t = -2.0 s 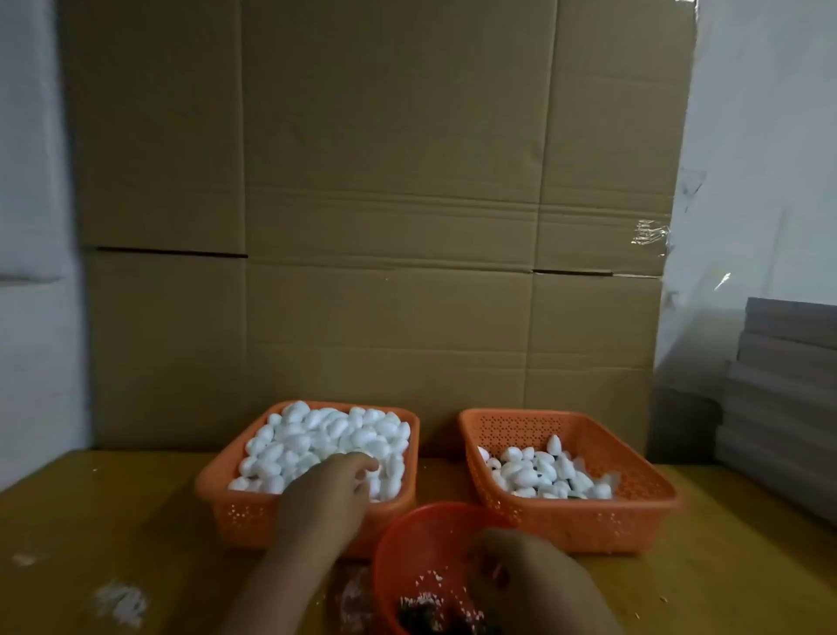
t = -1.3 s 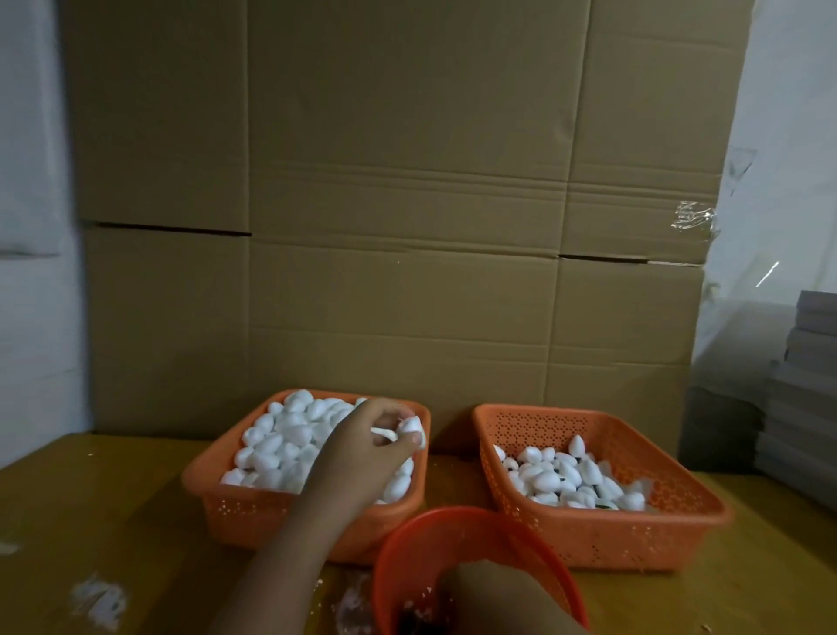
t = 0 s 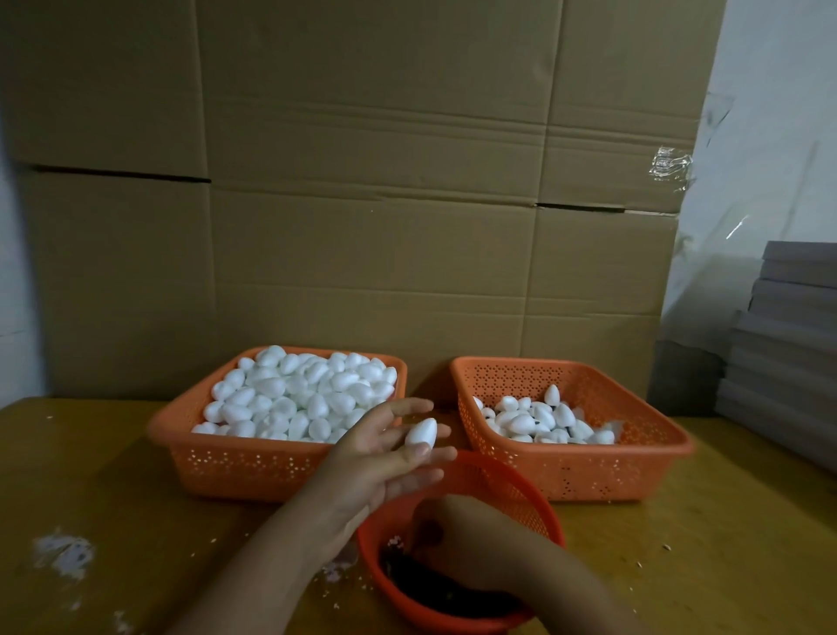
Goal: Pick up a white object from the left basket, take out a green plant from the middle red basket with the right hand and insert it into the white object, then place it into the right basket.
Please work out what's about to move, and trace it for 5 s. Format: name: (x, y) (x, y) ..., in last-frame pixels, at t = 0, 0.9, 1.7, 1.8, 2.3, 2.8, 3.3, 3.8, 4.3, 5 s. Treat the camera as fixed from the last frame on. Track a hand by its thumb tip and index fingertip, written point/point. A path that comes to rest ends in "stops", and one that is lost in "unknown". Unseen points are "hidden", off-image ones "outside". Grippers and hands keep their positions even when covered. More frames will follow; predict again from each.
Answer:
white foam egg: (421, 435) (432, 450) (428, 436) (436, 442) (445, 448) (437, 437) (416, 425) (436, 429) (436, 417) (442, 426)
green plant stem: hidden hidden hidden hidden hidden hidden hidden hidden (463, 392) (456, 413)
left hand: (432, 450)/(434, 409) (432, 409)/(449, 457) (447, 447)/(438, 411) (458, 455)/(455, 427) (454, 464)/(453, 438) (445, 456)/(452, 425) (431, 445)/(445, 412) (446, 449)/(438, 417) (445, 430)/(453, 400) (448, 439)/(454, 405)
right hand: (408, 532)/(407, 538) (410, 528)/(412, 529) (407, 530)/(406, 532) (408, 528)/(406, 530) (409, 526)/(411, 525) (408, 527)/(406, 529) (410, 531)/(406, 530) (440, 469)/(436, 482) (472, 382)/(468, 385) (462, 401)/(458, 401)

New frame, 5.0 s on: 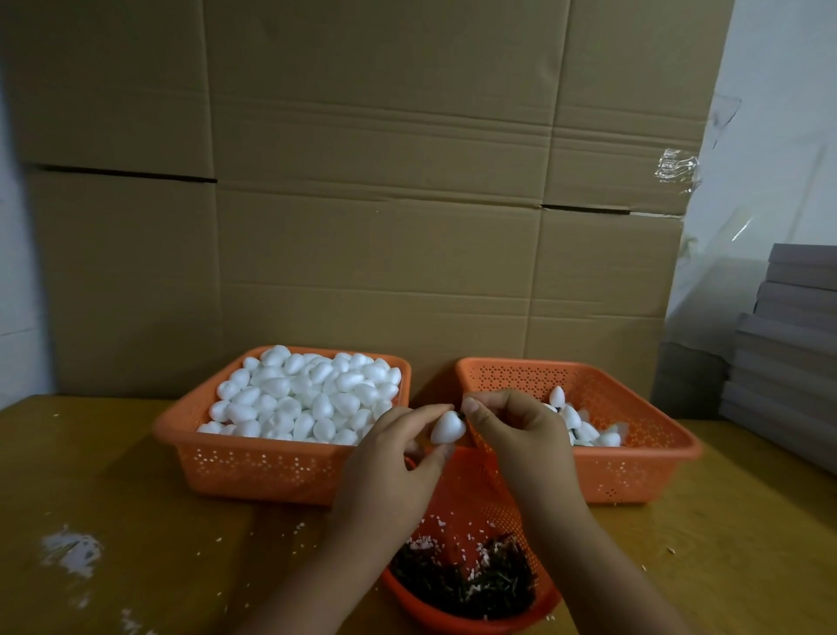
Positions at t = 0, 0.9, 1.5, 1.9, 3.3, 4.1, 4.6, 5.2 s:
white foam egg: (447, 428) (434, 411) (440, 419) (433, 419) (440, 430) (435, 395) (447, 404) (439, 401)
green plant stem: (462, 415) (456, 415) (463, 420) (456, 416) (426, 430) hidden hidden hidden
left hand: (453, 441)/(459, 407) (430, 417)/(440, 397) (443, 432)/(443, 399) (436, 419)/(448, 407) (462, 438)/(445, 402) (432, 380)/(442, 395) (438, 374)/(475, 411) (442, 400)/(435, 384)
right hand: (468, 404)/(463, 403) (463, 413)/(453, 407) (468, 407)/(465, 447) (462, 413)/(449, 425) (452, 411)/(433, 438) (473, 407)/(449, 412) (463, 405)/(441, 402) (457, 416)/(444, 427)

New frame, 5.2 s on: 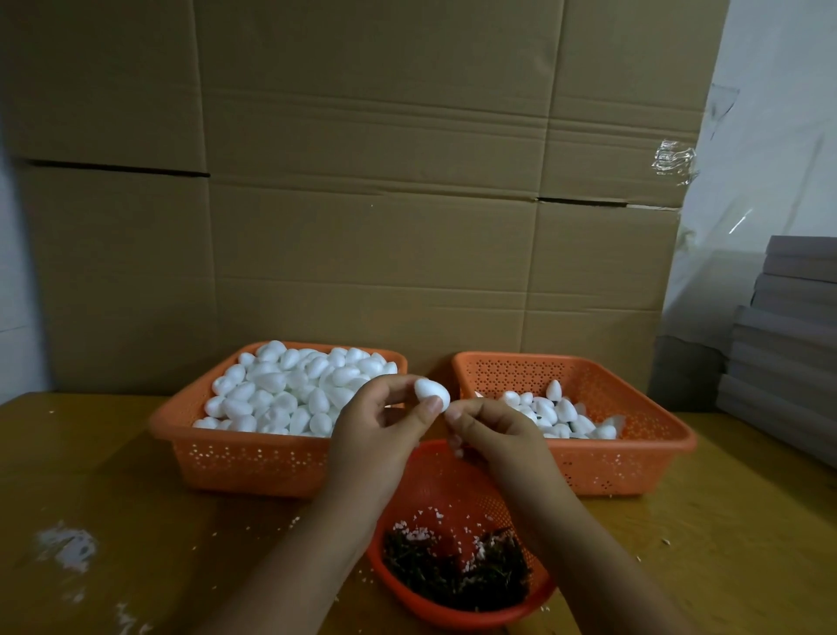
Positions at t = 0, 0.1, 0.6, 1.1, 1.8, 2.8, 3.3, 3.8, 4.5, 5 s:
white foam egg: (432, 394) (430, 392) (555, 389) (568, 431) stops
white foam egg: hidden hidden hidden hidden hidden (448, 430) (420, 414) (430, 419) (436, 436) (443, 436)
left hand: (436, 393)/(429, 378) (432, 392)/(425, 378) (345, 383)/(349, 385) (342, 409)/(338, 424) (353, 394)/(345, 396) (446, 417)/(452, 431) (402, 391)/(438, 410) (445, 435)/(439, 395) (441, 438)/(470, 418) (463, 449)/(459, 418)
right hand: (451, 409)/(438, 421) (448, 411)/(436, 426) (572, 396)/(570, 385) (446, 446)/(436, 435) (412, 542)/(410, 522) (405, 540)/(405, 518) (407, 527)/(410, 519) (430, 511)/(442, 520) (429, 513)/(437, 516) (428, 517)/(433, 516)

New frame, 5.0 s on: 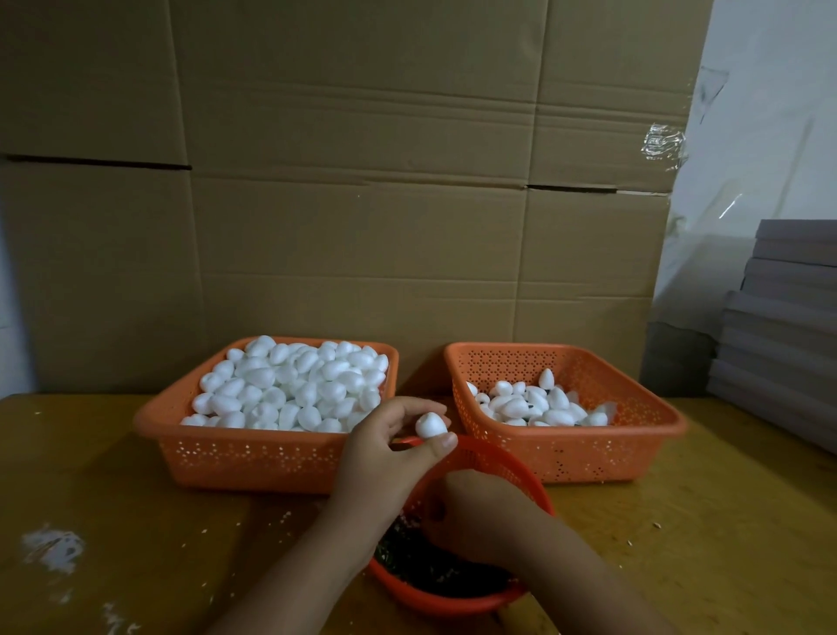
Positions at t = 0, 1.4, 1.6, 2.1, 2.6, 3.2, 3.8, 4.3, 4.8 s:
white foam egg: (432, 427) (437, 419) (428, 422) (422, 410) (417, 414) (420, 412) (389, 382) (406, 391) (417, 406)
green plant stem: hidden hidden hidden hidden hidden hidden (433, 384) (435, 396) (439, 411)
left hand: (452, 439)/(448, 408) (431, 399)/(443, 421) (440, 421)/(430, 415) (430, 415)/(440, 397) (434, 418)/(435, 398) (439, 421)/(437, 399) (410, 390)/(404, 356) (419, 407)/(416, 378) (419, 422)/(429, 389)
right hand: (420, 507)/(426, 507) (420, 508)/(432, 506) (420, 511)/(429, 506) (419, 509)/(428, 506) (418, 513)/(440, 523) (429, 465)/(437, 482) (448, 393)/(447, 402) (452, 399)/(450, 409) (448, 410)/(445, 413)

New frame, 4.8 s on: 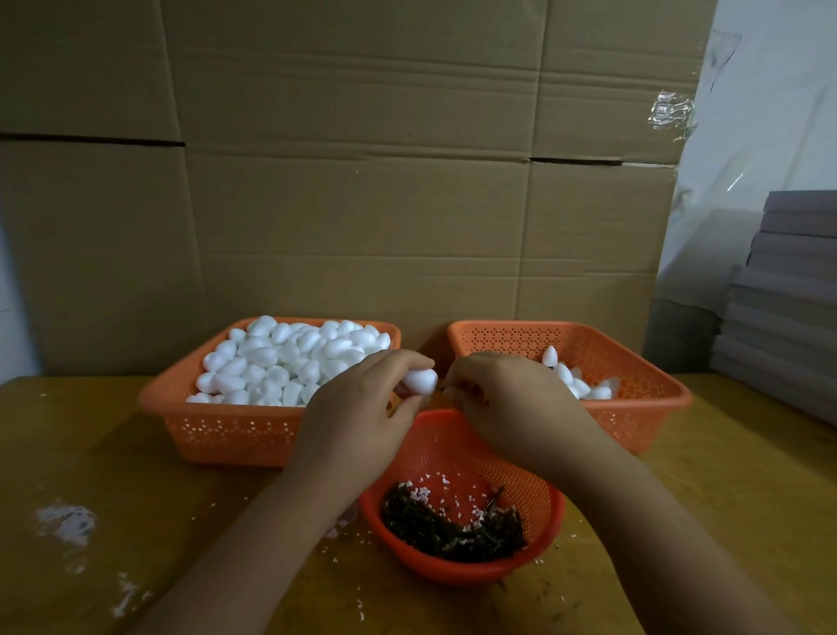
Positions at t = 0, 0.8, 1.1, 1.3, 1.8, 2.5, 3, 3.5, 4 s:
white foam egg: (420, 381) (420, 370) (427, 372) (426, 375) (425, 370) (422, 370) (430, 371) (426, 385) (423, 357)
left hand: (422, 397)/(432, 364) (437, 394)/(435, 349) (439, 398)/(435, 351) (438, 393)/(434, 356) (438, 387)/(426, 350) (437, 378)/(437, 359) (441, 395)/(434, 350) (440, 393)/(434, 376) (428, 362)/(419, 354)
right hand: (451, 384)/(448, 388) (450, 371)/(449, 380) (454, 361)/(457, 388) (452, 363)/(456, 391) (453, 359)/(451, 377) (450, 361)/(448, 375) (458, 352)/(466, 386) (436, 362)/(449, 390) (466, 340)/(437, 355)

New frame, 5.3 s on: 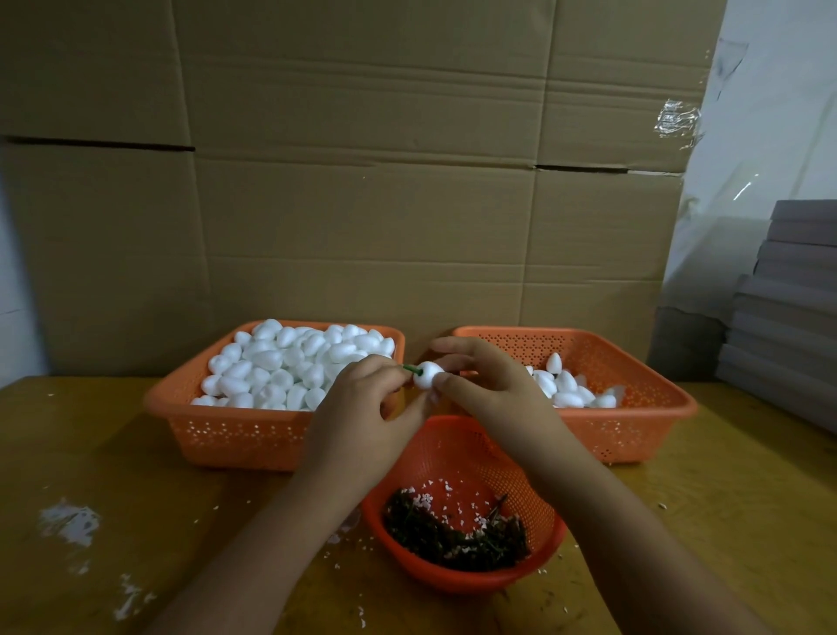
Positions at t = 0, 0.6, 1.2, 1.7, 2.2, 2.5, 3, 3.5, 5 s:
white foam egg: (428, 376) (530, 347) hidden hidden hidden hidden hidden hidden hidden
green plant stem: (412, 369) (509, 340) hidden hidden hidden hidden hidden hidden hidden
white foam egg: hidden hidden hidden hidden hidden hidden (354, 392) (432, 390) (434, 390)
left hand: (440, 387)/(430, 388) (380, 379)/(376, 363) (393, 404)/(383, 371) (405, 419)/(402, 383) (387, 415)/(371, 427) (383, 423)/(369, 409) (372, 388)/(385, 381) (435, 391)/(446, 362) (449, 396)/(446, 381)
right hand: (430, 375)/(426, 348) (528, 343)/(528, 335) (421, 437)/(404, 427) (401, 498)/(390, 474) (402, 496)/(395, 476) (401, 496)/(394, 476) (401, 494)/(396, 476) (400, 494)/(392, 478) (396, 492)/(395, 471)

